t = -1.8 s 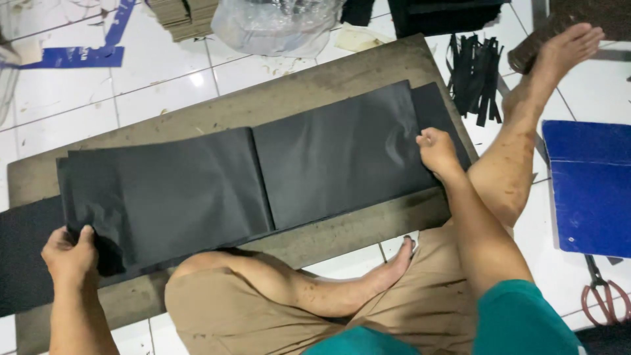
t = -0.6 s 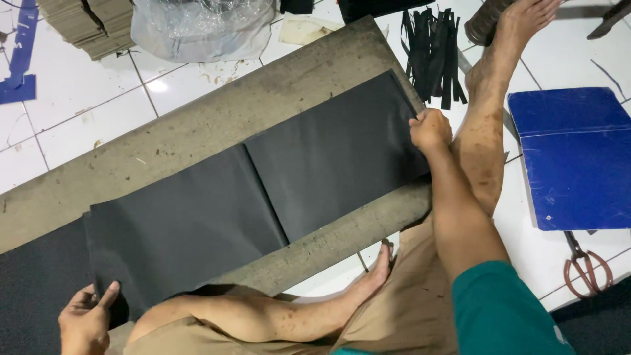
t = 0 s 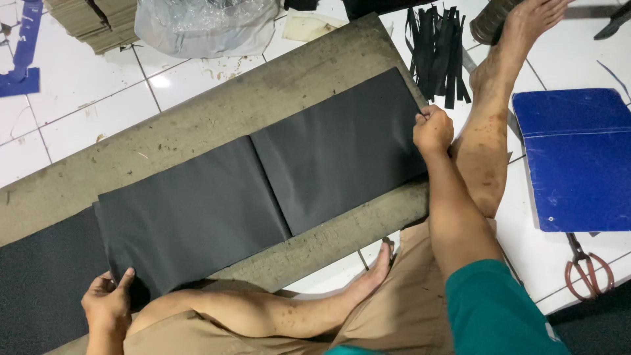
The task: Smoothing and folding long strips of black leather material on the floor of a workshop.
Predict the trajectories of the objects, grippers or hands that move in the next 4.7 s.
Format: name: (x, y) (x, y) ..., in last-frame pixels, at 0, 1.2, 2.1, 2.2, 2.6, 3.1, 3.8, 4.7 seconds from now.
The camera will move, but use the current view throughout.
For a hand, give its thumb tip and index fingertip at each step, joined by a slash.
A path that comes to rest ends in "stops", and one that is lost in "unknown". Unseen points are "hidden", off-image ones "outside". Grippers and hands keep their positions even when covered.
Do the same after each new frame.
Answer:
long black leather strip: (264, 190) (277, 178) (311, 161) (310, 160) (284, 166) (232, 192) (209, 205) (211, 236)
left hand: (127, 271)/(117, 276) (130, 262)/(117, 264) (156, 264)/(132, 273) (154, 263)/(132, 272) (97, 295)/(95, 301) (38, 345)/outside outside outside
right hand: (422, 118)/(422, 115) (414, 113)/(417, 110) (270, 191)/(262, 164) (273, 190)/(263, 164) (273, 188)/(265, 160) (279, 186)/(274, 156) (281, 185)/(276, 156) (272, 190)/(263, 160)

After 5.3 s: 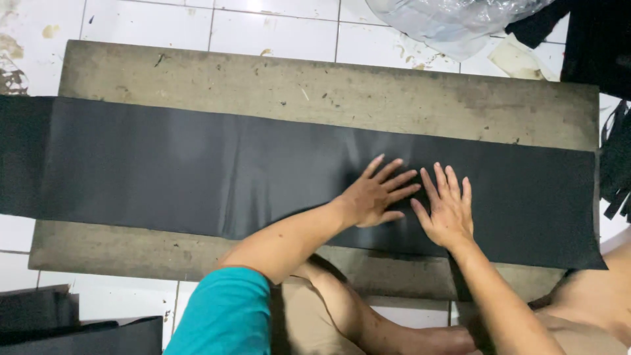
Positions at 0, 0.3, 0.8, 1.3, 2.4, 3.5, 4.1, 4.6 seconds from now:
left hand: (398, 215)/(415, 186) (335, 180)/(339, 146) (176, 162)/(147, 146) (77, 149)/(35, 156) (53, 166)/(31, 173) (270, 198)/(260, 164) (328, 223)/(327, 186) (325, 223)/(327, 189)
right hand: (413, 202)/(422, 172) (413, 199)/(423, 170) (424, 196)/(436, 165) (432, 200)/(444, 170) (449, 201)/(456, 170) (451, 198)/(476, 176) (578, 243)/(576, 237) (576, 249)/(579, 240)

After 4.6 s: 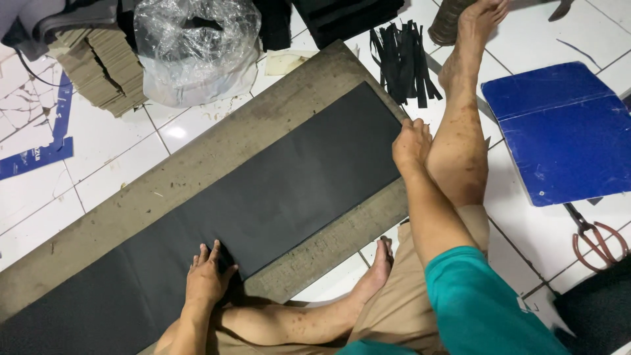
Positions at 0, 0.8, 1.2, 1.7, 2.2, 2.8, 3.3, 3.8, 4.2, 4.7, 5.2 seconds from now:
crumpled black leather piece: outside outside outside outside outside (170, 193) (226, 220) (198, 243) outside outside outside
left hand: (234, 267)/(214, 242) outside outside outside outside (136, 267)/(162, 243) (199, 257)/(198, 249) (191, 266)/(204, 263) outside outside outside

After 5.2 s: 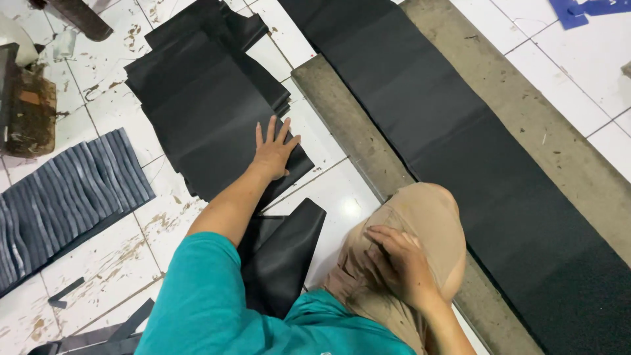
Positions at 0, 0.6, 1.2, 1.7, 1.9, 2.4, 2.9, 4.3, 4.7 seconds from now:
long black leather strip: (219, 123) (324, 191) (569, 242) (605, 328) outside (574, 272) (562, 255) (534, 263) (547, 277)
left hand: (284, 173)/(297, 137) (341, 176)/(352, 166) outside/(621, 294) outside outside (543, 212)/(554, 196) (587, 329)/(571, 312) (439, 125)/(435, 117) (448, 139)/(443, 131)
right hand: (372, 254)/(368, 237) (388, 255)/(412, 206) (582, 334)/(620, 299) (627, 352)/(615, 320) outside/(619, 328) outside (577, 342)/(580, 329) outside outside

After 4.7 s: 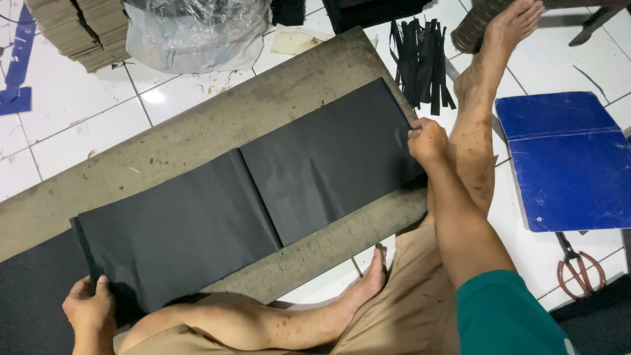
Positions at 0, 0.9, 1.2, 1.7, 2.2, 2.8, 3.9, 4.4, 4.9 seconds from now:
left hand: (101, 283)/(93, 283) (112, 280)/(99, 285) (123, 272)/(99, 283) (118, 277)/(99, 280) (116, 280)/(99, 289) (116, 287)/(104, 292) (114, 286)/(102, 290) (108, 295)/(96, 300) (109, 298)/(97, 303)
right hand: (418, 134)/(413, 130) (422, 134)/(419, 131) (421, 135)/(419, 131) (273, 180)/(271, 156) (383, 127)/(401, 110) (401, 124)/(406, 117) (295, 172)/(298, 145) (389, 125)/(400, 120) (395, 123)/(396, 122)

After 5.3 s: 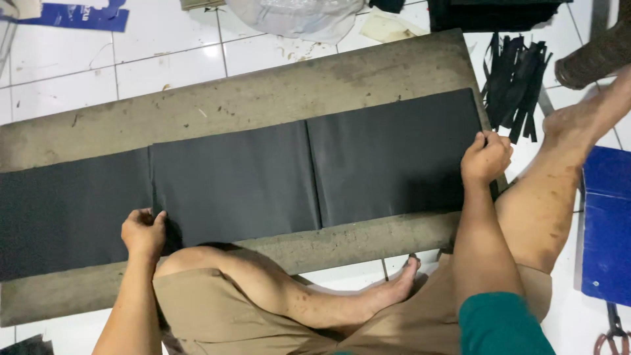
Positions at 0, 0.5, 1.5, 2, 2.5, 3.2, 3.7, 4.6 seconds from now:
long black leather strip: (313, 176) (308, 174) (208, 187) (192, 192) (170, 200) (157, 204) (147, 207) (131, 207)
left hand: (163, 215)/(151, 215) (175, 208)/(153, 211) (122, 240)/(126, 246) (113, 252)/(100, 263) (45, 271)/(29, 284) (11, 282)/outside (2, 289)/outside (38, 236)/(12, 245)
right hand: (479, 133)/(482, 133) (370, 151)/(376, 134) (328, 172)/(333, 149) (331, 172)/(335, 150) (331, 172)/(334, 150) (336, 169)/(339, 149) stops

